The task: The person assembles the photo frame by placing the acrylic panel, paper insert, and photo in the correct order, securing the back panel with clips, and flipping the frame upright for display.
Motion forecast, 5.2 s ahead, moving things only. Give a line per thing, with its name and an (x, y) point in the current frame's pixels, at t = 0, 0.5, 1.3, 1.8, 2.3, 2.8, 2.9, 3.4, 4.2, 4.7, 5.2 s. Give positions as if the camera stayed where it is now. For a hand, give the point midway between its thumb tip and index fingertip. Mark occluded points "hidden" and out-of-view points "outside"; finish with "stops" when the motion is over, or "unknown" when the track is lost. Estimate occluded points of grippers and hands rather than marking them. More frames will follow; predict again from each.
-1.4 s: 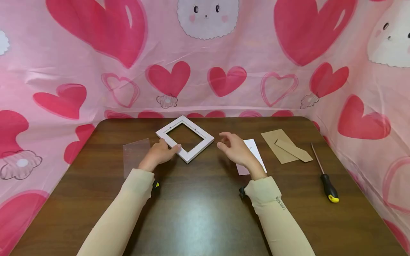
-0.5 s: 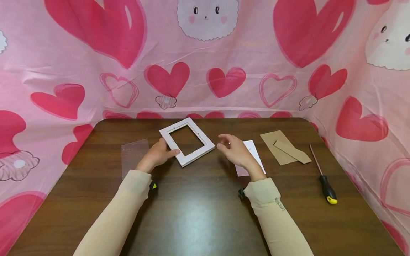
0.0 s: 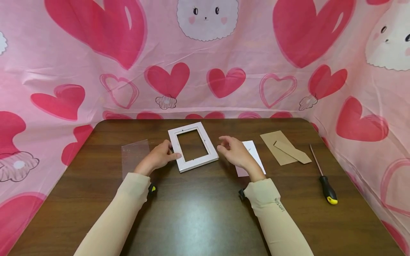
white photo frame: (193, 146) (198, 150) (201, 157) (203, 159) stops
left hand: (175, 153) (178, 155) (183, 160) (185, 164) (186, 166) (187, 165) (187, 165) (175, 152) (126, 144) (125, 148) (126, 152)
right hand: (218, 143) (219, 149) (220, 155) (221, 159) (225, 166) stops

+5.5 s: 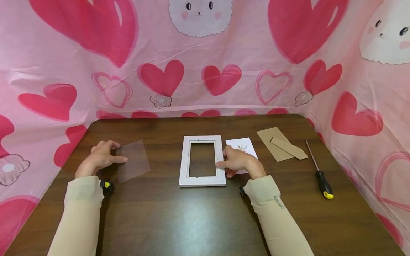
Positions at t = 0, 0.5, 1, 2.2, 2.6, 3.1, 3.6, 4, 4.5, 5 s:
clear acrylic panel: (132, 160) (132, 161) (132, 162) (136, 150) (148, 147) (163, 150) (188, 150) (198, 153) (201, 155) (202, 157)
left hand: (120, 154) (120, 154) (118, 158) (121, 138) (133, 134) (152, 135) (178, 135) (189, 138) (194, 140) (195, 142)

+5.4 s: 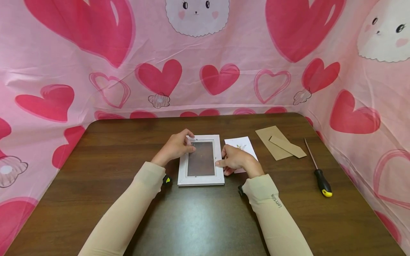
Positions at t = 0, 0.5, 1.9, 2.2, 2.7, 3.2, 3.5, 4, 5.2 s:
left hand: (194, 144) (194, 145) (194, 145) (194, 145) (194, 148) (195, 148) (193, 145) (182, 148) (181, 162)

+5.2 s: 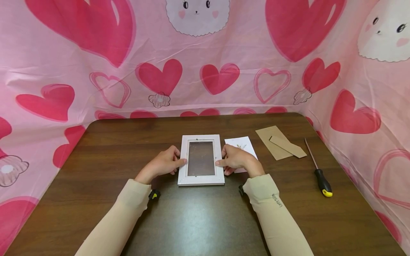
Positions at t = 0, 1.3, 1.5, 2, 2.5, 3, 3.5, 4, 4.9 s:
right hand: (219, 162) (245, 144) (242, 145) (236, 151) (235, 154) stops

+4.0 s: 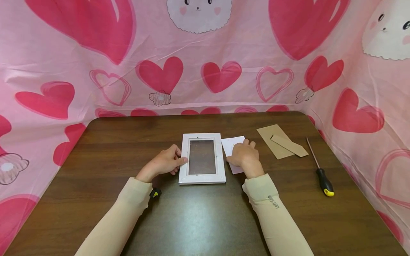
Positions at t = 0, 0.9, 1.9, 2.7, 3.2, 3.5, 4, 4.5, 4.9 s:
white printed photo card: (239, 154) (242, 152) (245, 142) (219, 140) (210, 147) (207, 149) (206, 152) stops
right hand: (233, 156) (235, 155) (246, 132) (225, 134) (215, 140) stops

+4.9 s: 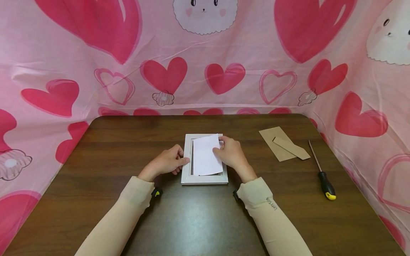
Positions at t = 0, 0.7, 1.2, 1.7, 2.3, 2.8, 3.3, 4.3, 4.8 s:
right hand: (216, 144) (216, 145) (215, 146) (215, 148) (215, 149) (215, 148) (219, 141) (284, 131) (281, 141)

